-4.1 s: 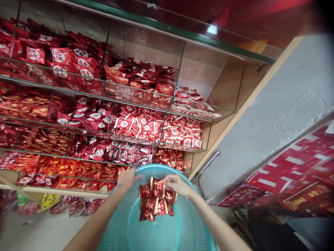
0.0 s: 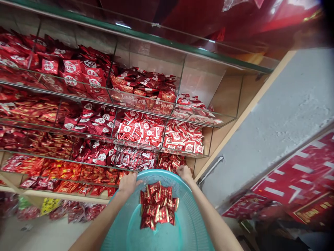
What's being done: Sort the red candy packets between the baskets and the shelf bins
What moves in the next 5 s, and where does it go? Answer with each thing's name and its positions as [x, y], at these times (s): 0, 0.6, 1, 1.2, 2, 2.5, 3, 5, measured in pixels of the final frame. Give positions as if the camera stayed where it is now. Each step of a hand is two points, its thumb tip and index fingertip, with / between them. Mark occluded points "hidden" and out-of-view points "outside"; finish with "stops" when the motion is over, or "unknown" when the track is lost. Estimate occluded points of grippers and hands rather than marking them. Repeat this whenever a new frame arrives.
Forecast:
teal plastic basket: [157, 224] [157, 228] [156, 227] [156, 228] [158, 225] [157, 222] [155, 224] [157, 234]
red and gold candy packet: [176, 169] [163, 191] [153, 206] [153, 206] hidden hidden hidden hidden
left hand: [141, 179]/[136, 176] [141, 179]/[136, 177] [141, 179]/[136, 176] [141, 180]/[136, 175] [141, 179]/[136, 176] [141, 179]/[136, 175] [142, 179]/[136, 175] [140, 186]/[135, 182]
right hand: [177, 170]/[178, 172] [166, 188]/[170, 193] [156, 202]/[160, 205] [157, 201]/[160, 205] [175, 171]/[176, 177] [168, 168]/[168, 163] [165, 169]/[166, 162] [175, 182]/[173, 182]

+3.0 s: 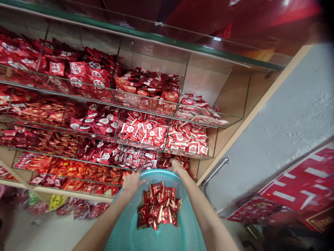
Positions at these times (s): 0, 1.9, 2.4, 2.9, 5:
teal plastic basket: [158, 224] [160, 235] [157, 233] [162, 230] hidden
left hand: [145, 179]/[139, 175] [143, 186]/[138, 182] [145, 187]/[141, 183] [146, 187]/[142, 185] unknown
right hand: [168, 170]/[169, 162] [179, 184]/[176, 183] [187, 197]/[187, 196] [187, 192]/[188, 189] [177, 169]/[180, 165]

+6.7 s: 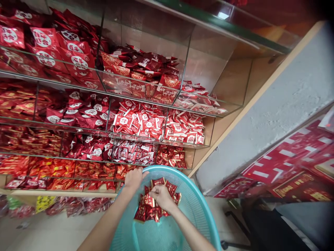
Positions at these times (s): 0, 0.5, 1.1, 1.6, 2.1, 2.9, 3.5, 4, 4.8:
teal plastic basket: [163, 221] [165, 217] [165, 214] [167, 215] [166, 219] [166, 218] [165, 214] [166, 218] [164, 218]
red and gold candy packet: hidden hidden hidden hidden hidden hidden hidden [180, 163] [158, 181]
right hand: [150, 193]/[152, 197] [161, 179]/[161, 183] [178, 166]/[178, 162] [186, 159]/[185, 159] [166, 175]/[165, 179] [158, 197]/[157, 197] [179, 155]/[178, 159] [181, 159]/[183, 162] [162, 179]/[164, 180]

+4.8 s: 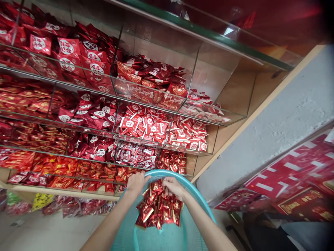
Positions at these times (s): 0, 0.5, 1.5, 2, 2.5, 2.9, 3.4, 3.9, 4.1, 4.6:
red and gold candy packet: hidden hidden [177, 165] [173, 181] [170, 186] hidden hidden hidden hidden hidden
red and gold candy packet: hidden hidden hidden hidden hidden hidden hidden [165, 165] [169, 161] [171, 187]
right hand: [163, 184]/[164, 185] [169, 174]/[169, 179] [181, 163]/[180, 165] [179, 176]/[180, 182] [175, 180]/[177, 187] [177, 163]/[176, 166] [168, 165]/[168, 167] [167, 164]/[168, 166] [172, 159]/[172, 162] [175, 186]/[177, 184]

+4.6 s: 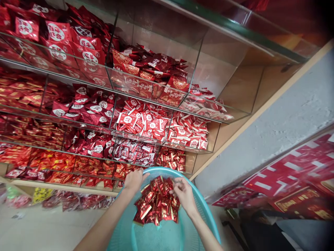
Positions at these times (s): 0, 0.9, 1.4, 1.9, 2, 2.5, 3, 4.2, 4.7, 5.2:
teal plastic basket: [162, 222] [161, 222] [160, 223] [162, 217] [162, 216] [162, 215] [163, 220] [161, 224] stops
red and gold candy packet: [169, 185] [162, 197] hidden hidden hidden hidden hidden hidden hidden hidden
right hand: [174, 183]/[175, 181] [164, 197]/[165, 199] [176, 175]/[175, 180] [179, 168]/[174, 160] [179, 169]/[173, 160] [178, 169]/[173, 161] [172, 167]/[173, 160] [179, 211]/[174, 200] [172, 206]/[167, 196] [170, 203]/[166, 192]

